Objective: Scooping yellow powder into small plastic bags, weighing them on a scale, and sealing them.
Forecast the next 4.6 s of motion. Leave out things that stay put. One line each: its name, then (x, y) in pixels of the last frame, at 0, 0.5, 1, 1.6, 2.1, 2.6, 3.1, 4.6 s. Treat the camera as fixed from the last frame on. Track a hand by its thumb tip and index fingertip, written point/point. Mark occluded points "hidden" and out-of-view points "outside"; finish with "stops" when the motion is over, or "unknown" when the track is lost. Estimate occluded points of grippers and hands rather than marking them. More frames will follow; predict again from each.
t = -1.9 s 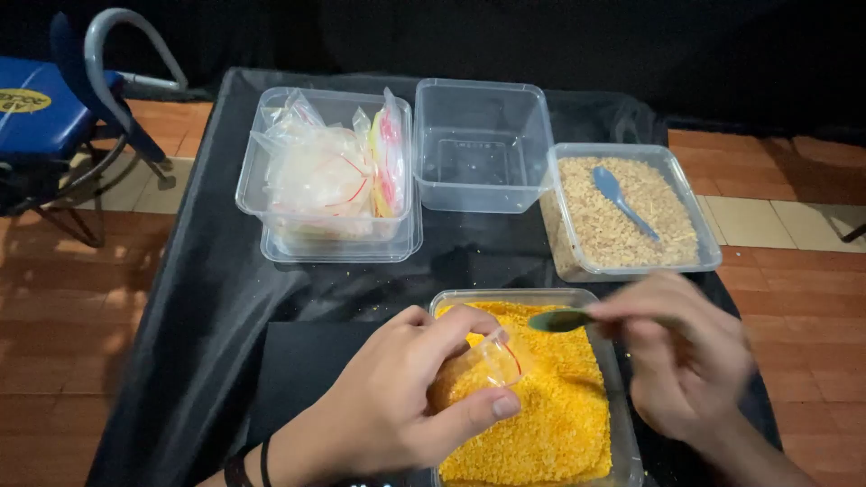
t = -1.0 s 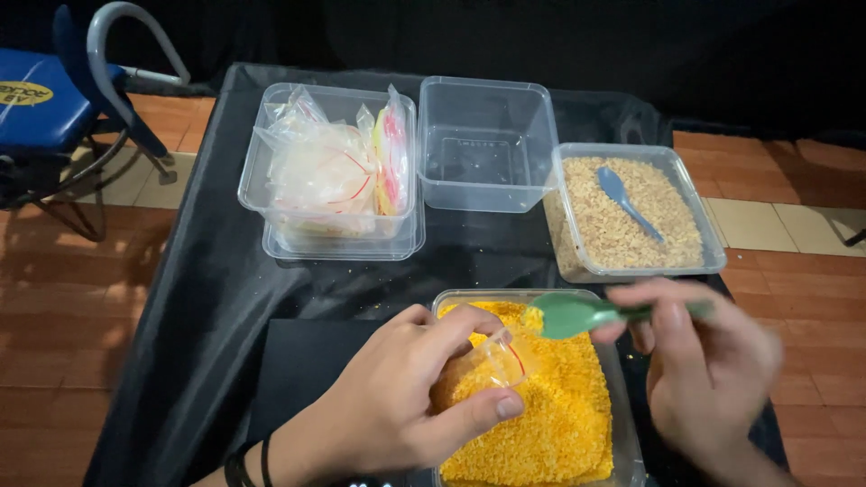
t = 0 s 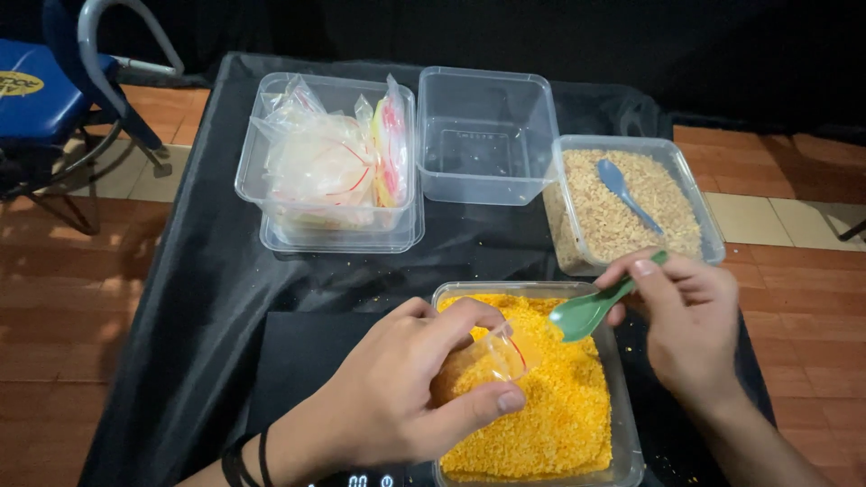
green plastic spoon: (604, 299) (640, 333) (546, 333) (599, 314) (567, 362) (610, 309) (597, 320) (577, 309)
right hand: (635, 261)/(604, 285) (737, 336)/(681, 321) (573, 316)/(533, 325) (699, 366)/(640, 328) (572, 319)/(558, 353) (673, 284)/(628, 288) (625, 287)/(596, 299) (623, 292)/(586, 297)

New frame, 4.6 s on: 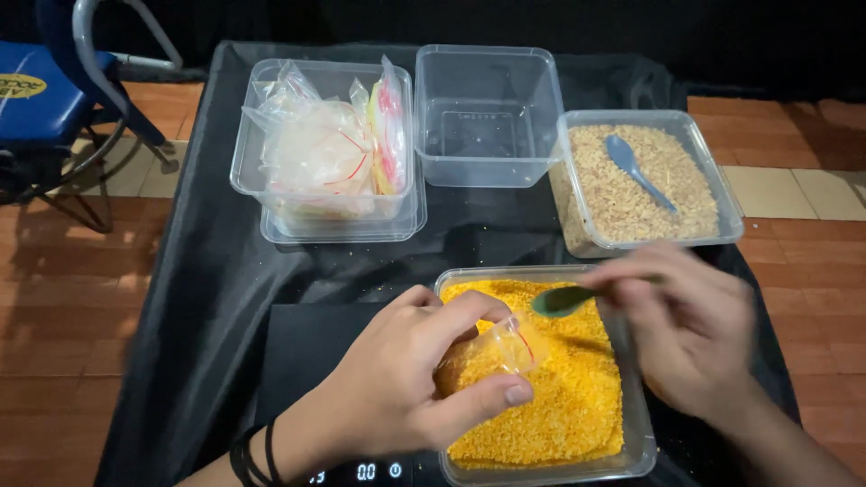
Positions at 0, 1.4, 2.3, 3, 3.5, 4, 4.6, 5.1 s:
green plastic spoon: (579, 295) (604, 301) (631, 292) (559, 318) (621, 276) (582, 324) (555, 329) (649, 291)
left hand: (526, 391)/(511, 332) (524, 396)/(504, 331) (523, 396)/(504, 334) (517, 383)/(500, 329) (509, 391)/(496, 332) (527, 395)/(504, 333) (510, 427)/(493, 319) (530, 401)/(518, 330)
right hand: (626, 277)/(588, 283) (663, 282)/(614, 286) (679, 248)/(643, 264) (548, 325)/(524, 339) (651, 244)/(618, 256) (633, 331)/(595, 305) (544, 332)/(532, 356) (689, 252)/(656, 268)

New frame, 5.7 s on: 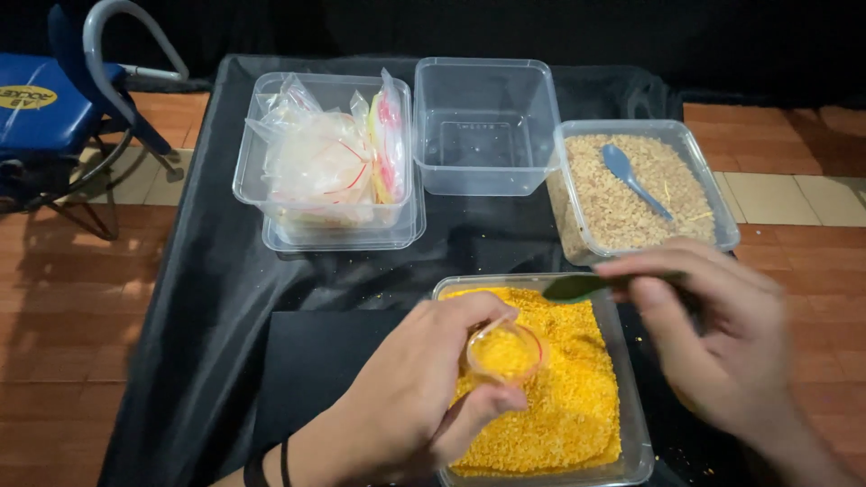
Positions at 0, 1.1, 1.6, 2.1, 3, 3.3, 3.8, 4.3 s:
green plastic spoon: (595, 283) (530, 356) stops
small zip bag with yellow powder: (501, 354) (577, 345) (569, 365) (584, 371) (598, 358) (594, 361) (589, 360) (602, 362)
left hand: (518, 392)/(509, 320) (482, 336)/(499, 316) (538, 395)/(527, 337) (527, 382)/(527, 359) (508, 363)/(510, 329) (473, 364)/(546, 323) (485, 354)/(542, 315) (547, 420)/(520, 343)
right hand: (636, 277)/(604, 270) (573, 375)/(582, 298) (602, 419)/(549, 326) (605, 341)/(580, 326) (560, 382)/(570, 272) (557, 386)/(555, 283) (558, 378)/(549, 306) (573, 370)/(584, 332)

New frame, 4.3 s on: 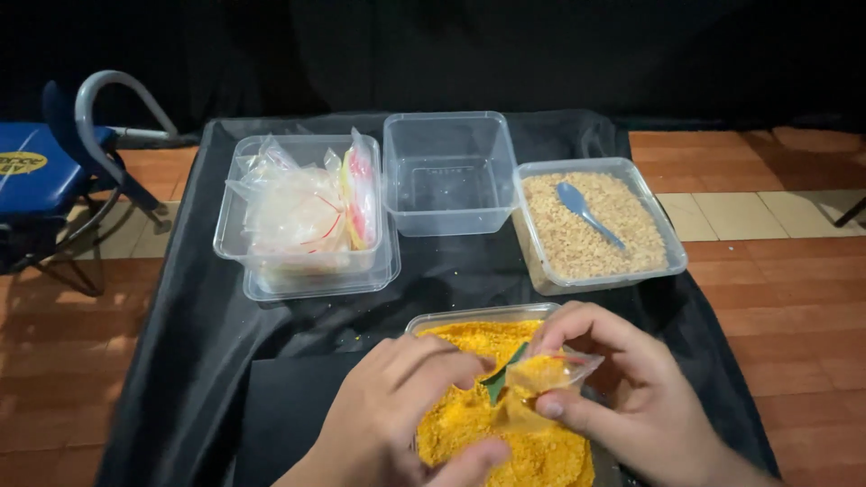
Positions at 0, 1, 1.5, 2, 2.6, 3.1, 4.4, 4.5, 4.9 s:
small zip bag with yellow powder: (544, 386) (531, 378) (472, 129) (470, 146) stops
small zip bag with red seal line: hidden hidden hidden hidden hidden hidden hidden (305, 201) (388, 176)
black digital scale: (292, 422) (292, 422) (292, 422) (292, 422) (292, 422) (292, 422) (371, 435) (369, 435) (352, 406)
left hand: (509, 447)/(481, 374) (494, 419)/(493, 391) (499, 426)/(485, 424) (503, 432)/(515, 421) (500, 451)/(490, 438) (501, 468)/(520, 436) outside/(396, 354) outside/(387, 349) outside/(375, 310)
right hand: (533, 396)/(541, 359) (568, 361)/(545, 336) (473, 97)/(475, 71) (478, 112)/(481, 100) (433, 103)/(458, 128) (315, 201)/(305, 185) (308, 199)/(276, 169) (312, 203)/(282, 162) (416, 168)/(393, 146)

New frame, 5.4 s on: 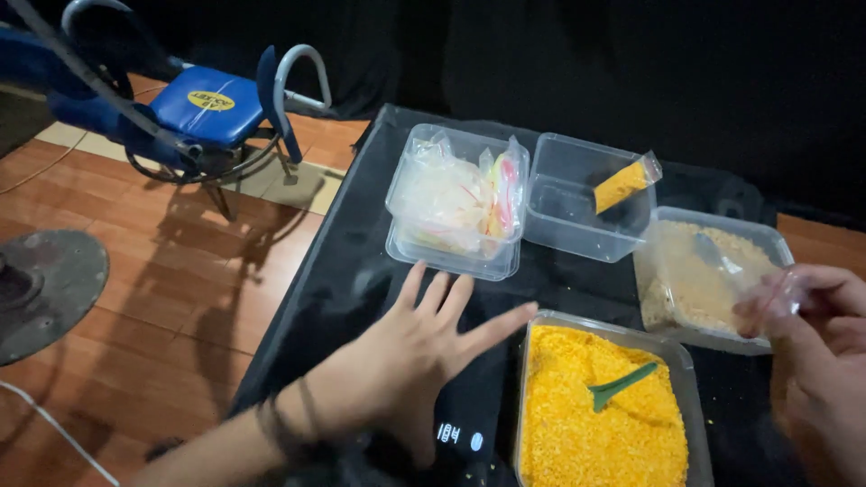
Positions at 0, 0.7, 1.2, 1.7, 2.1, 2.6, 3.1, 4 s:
small zip bag with red seal line: (724, 271) (690, 315) (640, 368) (621, 363) (636, 367) (616, 392) (601, 393) (586, 366)
black digital scale: (467, 386) (434, 329) stops
left hand: (425, 468)/(535, 306) (522, 375)/(534, 313) (624, 363)/(613, 357) (591, 348)/(590, 340) (649, 412)/(641, 334) (641, 414)/(624, 348) (631, 406)/(617, 351) (606, 393)/(592, 325)
right hand: (764, 299)/(783, 290) (735, 330)/(745, 328) (666, 371)/(663, 353) (673, 364)/(701, 352) (656, 384)/(662, 363) (661, 409)/(629, 376) (634, 436)/(603, 388) (617, 380)/(601, 378)

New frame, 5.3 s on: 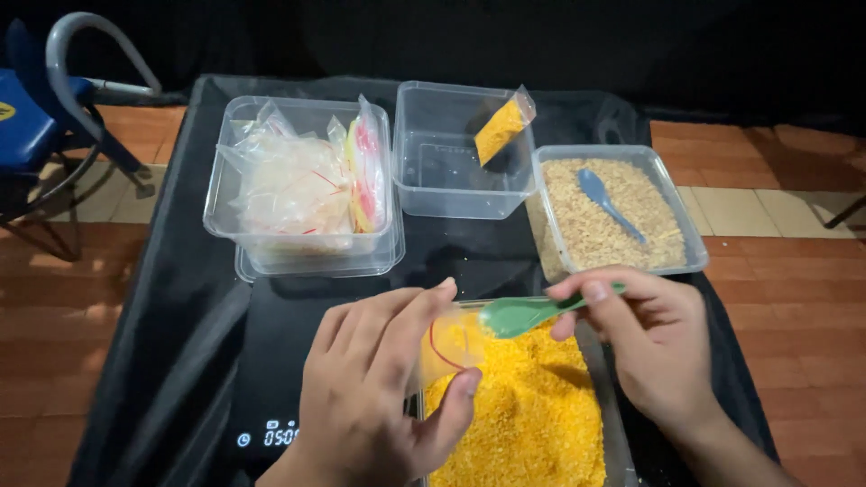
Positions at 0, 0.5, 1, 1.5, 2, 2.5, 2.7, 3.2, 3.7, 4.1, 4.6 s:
green plastic spoon: (544, 311) (528, 342) (516, 335) (528, 316) (556, 310) (594, 325) (526, 344) (482, 414) (547, 349) (534, 322) (522, 315)
small zip bag with red seal line: (449, 346) (459, 362) (451, 347) (451, 350) (457, 354) (459, 365) (444, 357) (445, 353) (455, 361) stops
left hand: (470, 370)/(445, 291) (484, 382)/(464, 300) (475, 365)/(454, 291) (476, 369)/(458, 280) (479, 374)/(468, 299) (485, 387)/(473, 310) (475, 372)/(458, 299) (470, 369)/(453, 301) (481, 379)/(469, 309) (483, 386)/(470, 317) (480, 383)/(472, 318)
right hand: (585, 278)/(555, 292) (606, 413)/(561, 372) (548, 308)/(526, 323) (562, 287)/(536, 305) (599, 269)/(571, 292) (703, 329)/(649, 321) (578, 322)/(538, 332) (557, 403)/(508, 423) (593, 321)/(566, 356) (593, 292)/(546, 318) (572, 284)/(531, 300)

